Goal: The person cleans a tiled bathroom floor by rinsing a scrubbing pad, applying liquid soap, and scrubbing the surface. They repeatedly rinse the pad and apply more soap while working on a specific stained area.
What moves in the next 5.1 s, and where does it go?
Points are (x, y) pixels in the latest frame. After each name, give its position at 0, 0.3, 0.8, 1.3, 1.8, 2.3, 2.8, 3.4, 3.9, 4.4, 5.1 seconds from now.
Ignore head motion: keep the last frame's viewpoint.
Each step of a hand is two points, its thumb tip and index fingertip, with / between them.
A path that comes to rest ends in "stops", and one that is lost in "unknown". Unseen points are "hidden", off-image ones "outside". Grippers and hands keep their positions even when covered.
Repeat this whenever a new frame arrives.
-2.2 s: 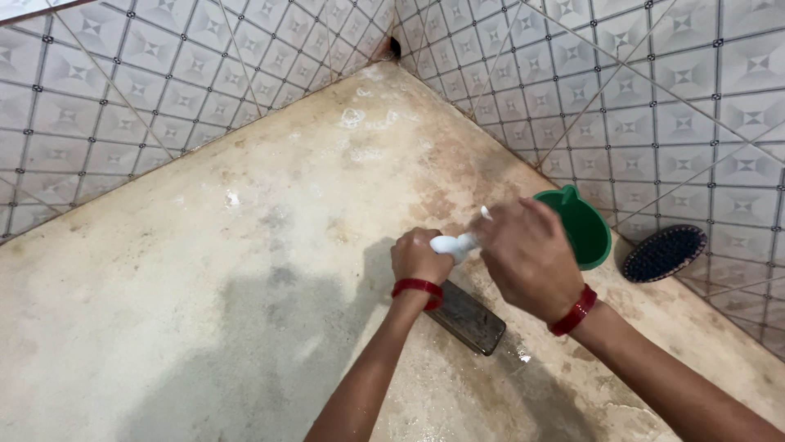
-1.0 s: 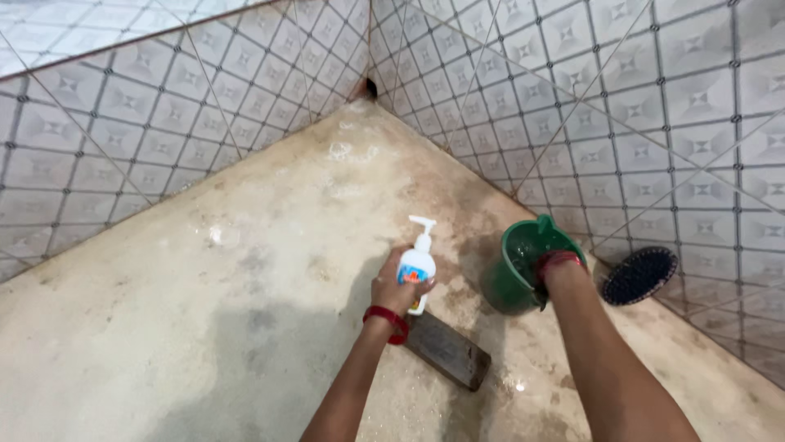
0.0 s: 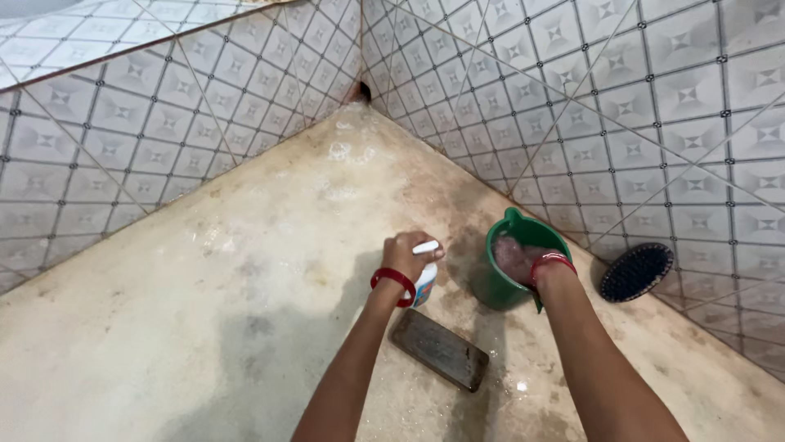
white liquid soap pump bottle: (423, 280) (420, 287) (370, 294) outside outside outside (287, 386) (514, 238) (559, 232) (610, 226) (511, 343)
green plastic mug: (515, 260) (515, 260) (519, 266) outside outside outside (417, 370) (590, 243) outside stops
left hand: (439, 254)/(437, 249) (436, 251)/(434, 245) (388, 255)/(391, 251) outside outside (244, 357)/(252, 356) (346, 323)/(343, 315) (484, 204)/(485, 202) (561, 129)/(540, 117) (581, 170)/(562, 171) (518, 298)/(517, 286)
right hand: (532, 214)/(520, 201) (454, 234)/(436, 228) (492, 280)/(510, 263) outside outside outside/(277, 404) (365, 323)/(383, 299) (561, 285)/(561, 272) outside outside (563, 244)/(560, 245)

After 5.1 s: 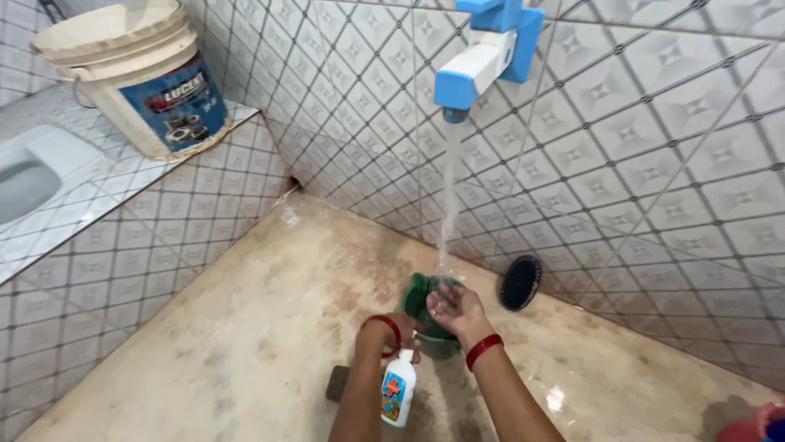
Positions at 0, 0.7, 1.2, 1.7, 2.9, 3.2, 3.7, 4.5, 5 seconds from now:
white liquid soap pump bottle: (397, 389) (449, 302) (445, 300) (441, 296) outside outside stops
green plastic mug: (429, 319) (429, 319) (429, 319) (429, 319) (429, 319) (429, 319) (417, 376) (447, 373) (469, 316)
rectangular brown scrub brush: (340, 384) (340, 384) (340, 384) (340, 384) (313, 419) (311, 427) (337, 426) (320, 399) (391, 334)
left hand: (415, 346)/(418, 334) (424, 262)/(427, 258) (450, 272)/(451, 261) (427, 271)/(433, 258) outside (321, 415)/(302, 396) outside/(376, 392) (365, 384)/(343, 355) (407, 305)/(397, 303)
right hand: (453, 288)/(448, 290) (423, 242)/(418, 240) (448, 315)/(453, 291) (442, 305)/(458, 294) (346, 423)/(339, 379) (355, 396)/(354, 360) (479, 378)/(471, 374) (456, 368)/(452, 355) (461, 281)/(468, 264)

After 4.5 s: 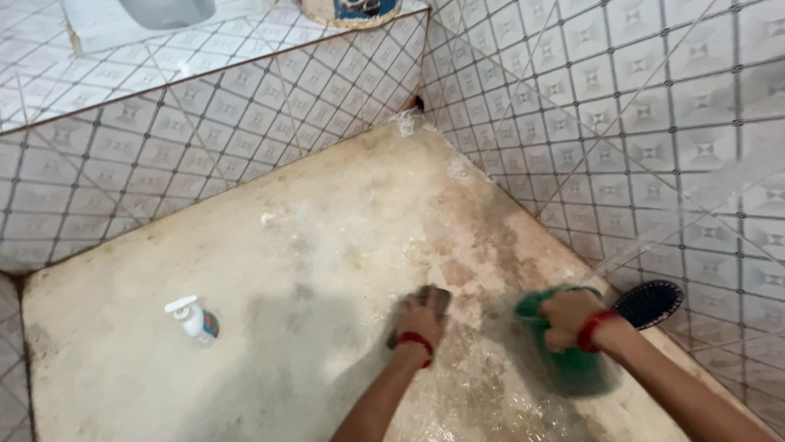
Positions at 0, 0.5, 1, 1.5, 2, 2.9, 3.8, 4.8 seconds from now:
green plastic mug: (564, 344) (586, 299) (586, 299) (586, 299) (586, 299) (586, 299) (605, 312) (295, 324)
rectangular brown scrub brush: (421, 314) (530, 284) (592, 245) (633, 250) (610, 259) (754, 293) (730, 321) hidden
left hand: (447, 318)/(432, 282) (538, 262)/(515, 255) (599, 226)/(595, 236) (630, 251)/(620, 215) (601, 265)/(597, 234) (727, 302)/(718, 261) (613, 353)/(611, 352) (326, 364)/(320, 347)
right hand: (563, 342)/(557, 328) (630, 260)/(642, 246) outside outside outside (726, 314)/(746, 293) (690, 354)/(698, 349) (336, 378)/(318, 327)

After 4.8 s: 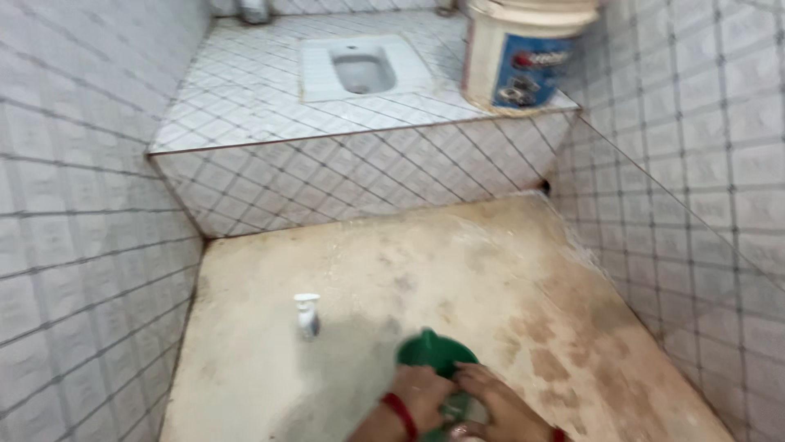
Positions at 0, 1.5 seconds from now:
green plastic mug: (435, 368) (519, 313)
left hand: (449, 416)/(447, 399) (435, 404)/(413, 340)
right hand: (456, 432)/(452, 380) (529, 345)/(521, 340)

